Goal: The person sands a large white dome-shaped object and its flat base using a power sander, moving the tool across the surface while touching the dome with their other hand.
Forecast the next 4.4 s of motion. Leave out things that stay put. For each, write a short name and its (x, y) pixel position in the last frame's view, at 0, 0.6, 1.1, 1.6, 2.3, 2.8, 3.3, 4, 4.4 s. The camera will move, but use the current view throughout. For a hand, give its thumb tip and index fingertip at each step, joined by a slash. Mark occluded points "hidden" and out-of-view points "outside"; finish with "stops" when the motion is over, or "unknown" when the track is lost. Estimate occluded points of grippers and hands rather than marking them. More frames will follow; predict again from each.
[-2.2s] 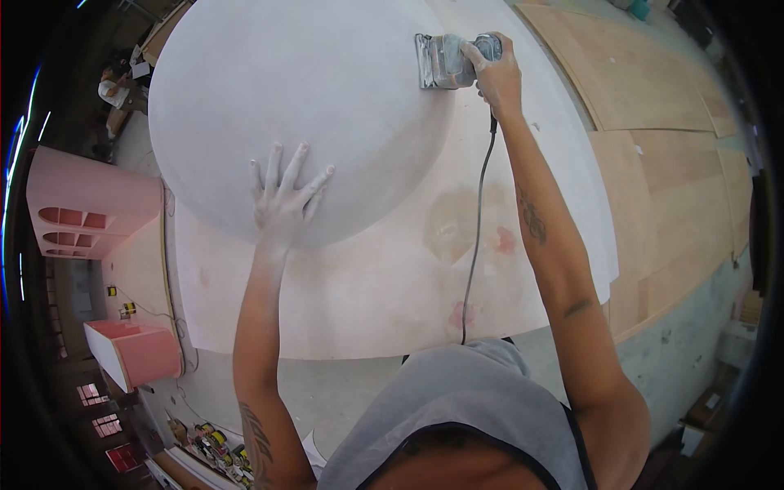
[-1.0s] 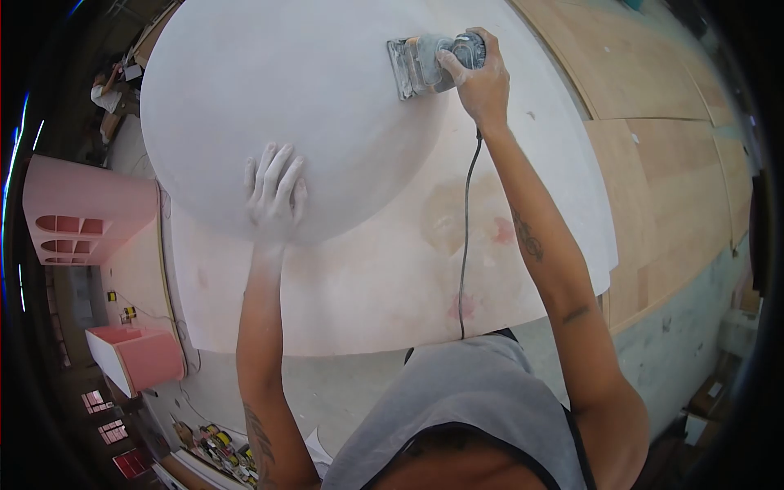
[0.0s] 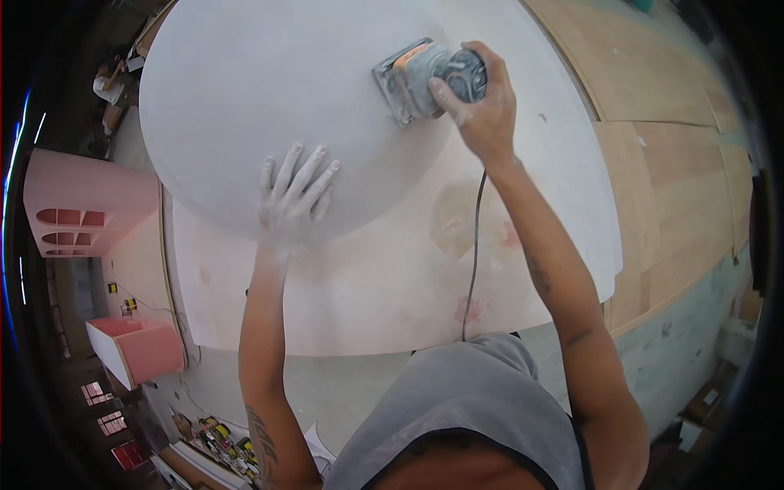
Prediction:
gray corded power sander: (429, 81) (398, 101) (371, 138) (462, 41) (354, 150) (418, 73) (440, 46) (452, 37) (350, 123)
left hand: (323, 181)/(336, 162) (308, 180)/(310, 162) (308, 179)/(304, 157) (323, 173)/(328, 150) (297, 183)/(291, 156) (314, 173)/(317, 143) (316, 170)/(320, 148) (313, 171)/(312, 148) (292, 188)/(278, 164)
right hand: (432, 83)/(464, 47) (400, 114)/(434, 67) (371, 164)/(385, 122) (469, 27)/(497, 19) (350, 180)/(352, 135) (420, 73)/(455, 34) (448, 33)/(484, 8) (458, 23)/(488, 6) (349, 148)/(368, 94)

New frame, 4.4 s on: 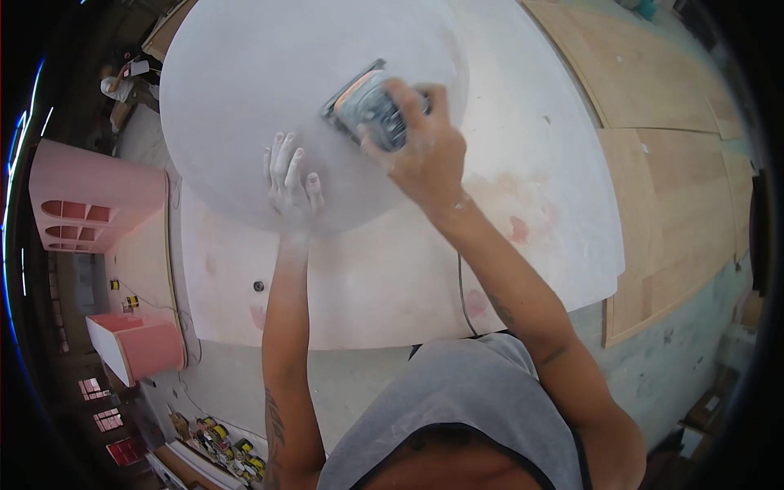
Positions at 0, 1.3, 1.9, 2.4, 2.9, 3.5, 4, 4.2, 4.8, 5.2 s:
gray corded power sander: (369, 108) (432, 78) (395, 131) (392, 131) (424, 103) (453, 70) (389, 110) (409, 101) (460, 70) (411, 109)
left hand: (310, 170)/(299, 146) (323, 160)/(320, 138) (314, 165)/(313, 143) (317, 162)/(317, 137) (327, 166)/(342, 145) (330, 171)/(329, 148) (321, 123)/(290, 91) (333, 134)/(318, 102) (364, 177)/(370, 156) (345, 156)/(337, 137)
right hand: (366, 131)/(386, 82) (434, 77)/(471, 45) (392, 148)/(420, 114) (395, 145)/(429, 112) (423, 113)/(456, 81) (458, 61)/(488, 43) (393, 119)/(429, 66) (416, 104)/(448, 60) (469, 57)/(484, 49) (415, 115)/(436, 85)

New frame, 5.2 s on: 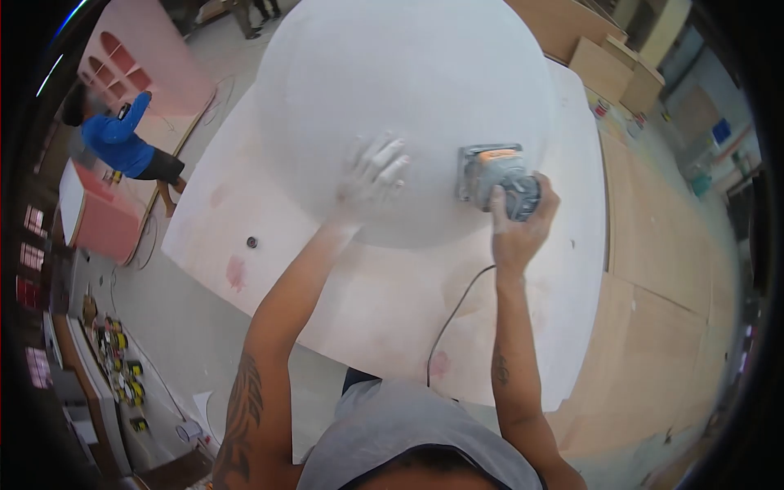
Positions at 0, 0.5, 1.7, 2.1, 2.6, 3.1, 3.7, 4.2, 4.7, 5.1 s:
gray corded power sander: (497, 180) (492, 181) (529, 147) (525, 157) (473, 183) (488, 179) (510, 183) (563, 152) (542, 168) (558, 157)
left hand: (405, 183)/(411, 161) (354, 143)/(359, 108) (422, 170)/(417, 110) (425, 127)/(437, 99) (384, 119)/(397, 90) (364, 131)/(384, 110) (366, 133)/(382, 110) stops
right hand: (497, 188)/(533, 173) (495, 188)/(534, 179) (537, 141)/(565, 135) (529, 157)/(564, 144) (457, 205)/(491, 178) (479, 194)/(518, 178) (501, 199)/(536, 184) (575, 144)/(593, 144) (539, 176)/(565, 160) (569, 153)/(589, 148)

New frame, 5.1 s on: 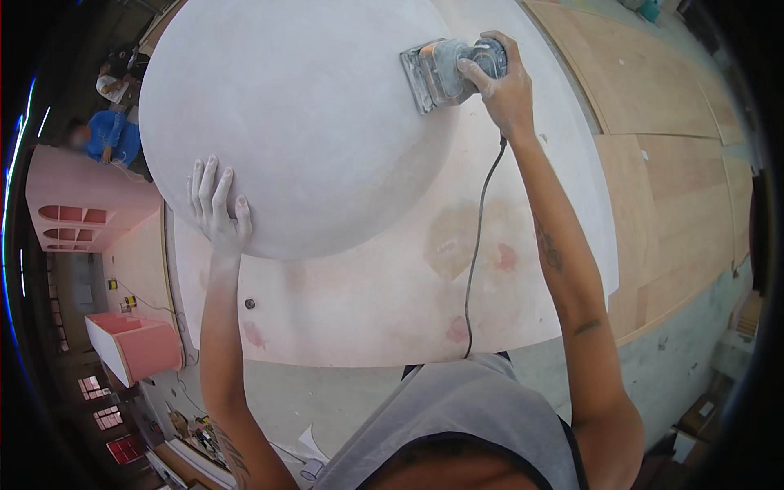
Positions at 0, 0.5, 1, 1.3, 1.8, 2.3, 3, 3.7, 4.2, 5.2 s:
gray corded power sander: (451, 72) (405, 135) (449, 81) (366, 152) (399, 124) (416, 95) (433, 77) (377, 140) (351, 176) (333, 181)
right hand: (460, 61)/(485, 39) (408, 158)/(425, 109) (456, 72)/(487, 50) (367, 172)/(388, 126) (401, 139)/(422, 94) (422, 100)/(451, 58) (438, 77)/(466, 40) (378, 154)/(410, 105) (353, 205)/(358, 167) (337, 194)/(351, 164)

